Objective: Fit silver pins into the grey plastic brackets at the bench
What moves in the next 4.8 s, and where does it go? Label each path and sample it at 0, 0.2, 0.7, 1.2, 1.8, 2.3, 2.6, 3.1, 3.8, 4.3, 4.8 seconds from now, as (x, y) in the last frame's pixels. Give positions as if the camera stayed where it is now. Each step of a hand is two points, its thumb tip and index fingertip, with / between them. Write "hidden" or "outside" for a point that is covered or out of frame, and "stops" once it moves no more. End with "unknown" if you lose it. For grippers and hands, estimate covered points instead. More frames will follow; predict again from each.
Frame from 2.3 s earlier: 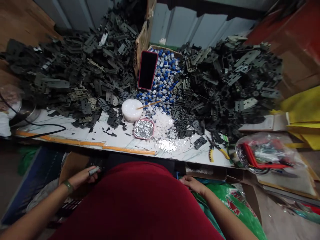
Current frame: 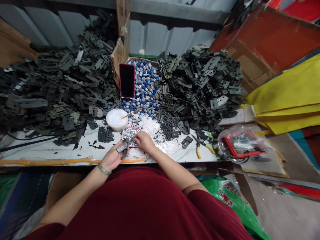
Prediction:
grey plastic bracket: (126, 147) (130, 145) (128, 143) (128, 145) (124, 149) (124, 146) (124, 147) (127, 151) (134, 151) stops
left hand: (128, 143)/(128, 142) (133, 142)/(132, 139) (133, 142)/(129, 140) (133, 144)/(129, 143) (128, 149)/(124, 148) (128, 145)/(125, 143) (128, 146)/(123, 144) (131, 152)/(125, 148) (138, 149)/(133, 147) (140, 151)/(135, 147) (139, 151)/(132, 150)
right hand: (134, 139)/(133, 139) (134, 140)/(132, 141) (135, 135)/(135, 136) (132, 137)/(133, 139) (130, 140)/(130, 140) (129, 142)/(131, 142) (129, 140)/(129, 142) (130, 147)/(130, 148) (153, 143)/(150, 142) (140, 145)/(140, 146) (137, 148)/(137, 149)

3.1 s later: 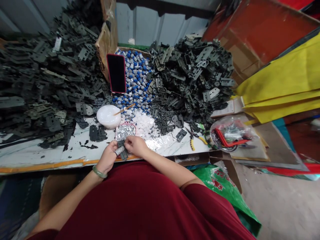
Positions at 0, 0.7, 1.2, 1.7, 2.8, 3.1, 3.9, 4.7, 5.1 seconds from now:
grey plastic bracket: (122, 149) (129, 148) (130, 147) (129, 149) (131, 147) (130, 149) (129, 148) (128, 149) (126, 146)
left hand: (126, 149)/(120, 146) (133, 146)/(128, 145) (135, 147)/(129, 144) (134, 148)/(128, 147) (134, 144)/(132, 143) (135, 149)/(131, 145) (133, 146)/(128, 145) (132, 149)/(127, 146) (129, 144)/(125, 142)
right hand: (124, 144)/(125, 145) (149, 139)/(145, 137) (135, 142)/(135, 143) (132, 144)/(133, 145) (137, 143)/(136, 142) (136, 141)/(134, 142) (133, 139)/(132, 141) (141, 105)/(139, 102) (139, 108)/(136, 106)

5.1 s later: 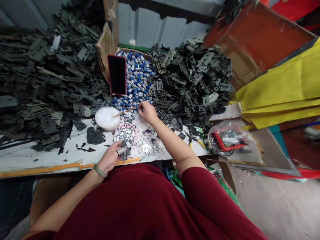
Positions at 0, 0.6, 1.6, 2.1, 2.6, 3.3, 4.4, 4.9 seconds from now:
grey plastic bracket: (125, 150) (125, 150) (128, 149) (124, 152) (124, 152) (117, 155) (104, 146) (114, 149)
thin wooden stick: (123, 112) (123, 112) (123, 112) (123, 112) (123, 112) (123, 112) (128, 118) (122, 114)
small blue and white motor: hidden (128, 145) (133, 151) hidden hidden (122, 154) (110, 148) (119, 149)
small white plastic gear: hidden hidden (133, 144) hidden hidden (119, 147) hidden (116, 141)
left hand: (128, 148)/(124, 146) (127, 146)/(122, 142) (132, 149)/(130, 143) (130, 150)/(128, 146) (127, 152)/(126, 147) (121, 153)/(119, 147) (107, 140)/(103, 137) (117, 145)/(113, 142)
right hand: (139, 111)/(136, 109) (132, 143)/(130, 144) (134, 138)/(133, 139) (130, 142)/(130, 143) (129, 143)/(130, 145) (123, 122)/(128, 121) (132, 107)/(132, 113) (153, 116)/(152, 117)

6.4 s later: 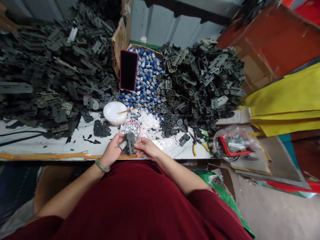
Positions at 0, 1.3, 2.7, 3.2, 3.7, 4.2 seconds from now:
grey plastic bracket: (130, 143) (132, 150) (132, 147) stops
left hand: (130, 143)/(126, 138) (135, 155)/(136, 146) (139, 145)/(137, 142) (135, 150)/(134, 144) (135, 143)/(134, 146) (135, 141)/(136, 142)
right hand: (133, 145)/(136, 145) (134, 151)/(136, 150) (140, 140)/(137, 140) (136, 142)/(135, 143) (154, 138)/(153, 138) (138, 142)/(137, 142)

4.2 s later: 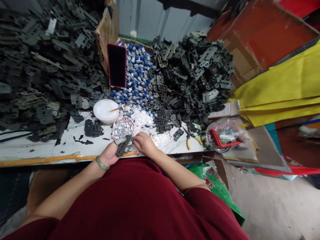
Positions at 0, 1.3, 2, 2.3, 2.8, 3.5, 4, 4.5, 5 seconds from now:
grey plastic bracket: (124, 145) (127, 152) (126, 153) (123, 149) (120, 148) (113, 148) (119, 144) (117, 142) (115, 143)
small screwdriver: hidden hidden hidden hidden hidden hidden hidden (143, 149) (134, 150)
left hand: (128, 138)/(130, 139) (128, 152)/(127, 151) (126, 156)/(127, 152) (120, 153)/(124, 147) (120, 151)/(121, 144) (113, 148)/(113, 144) (117, 143)/(118, 140) (117, 145)/(116, 138) (116, 145)/(114, 138)
right hand: (132, 140)/(131, 140) (129, 146)/(131, 147) (124, 164)/(130, 149) (125, 158)/(126, 147) (123, 154)/(128, 150) (187, 142)/(186, 143) (217, 146)/(216, 146) (149, 156)/(144, 150) (137, 159)/(132, 154)

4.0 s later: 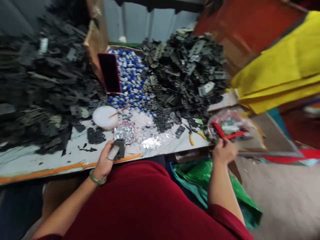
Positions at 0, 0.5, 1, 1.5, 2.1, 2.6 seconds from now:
small screwdriver: hidden (140, 150) (132, 152) (135, 151) (133, 151) (137, 140)
left hand: (116, 147)/(118, 144) (116, 149)/(115, 142) (115, 149)/(113, 142) (119, 150)/(116, 144) (120, 152)/(115, 147) (118, 155)/(116, 147)
right hand: (218, 137)/(218, 138) (147, 156)/(141, 151) (137, 160)/(130, 156) (138, 159)/(132, 155) (135, 157)/(128, 154) (149, 137)/(144, 137)

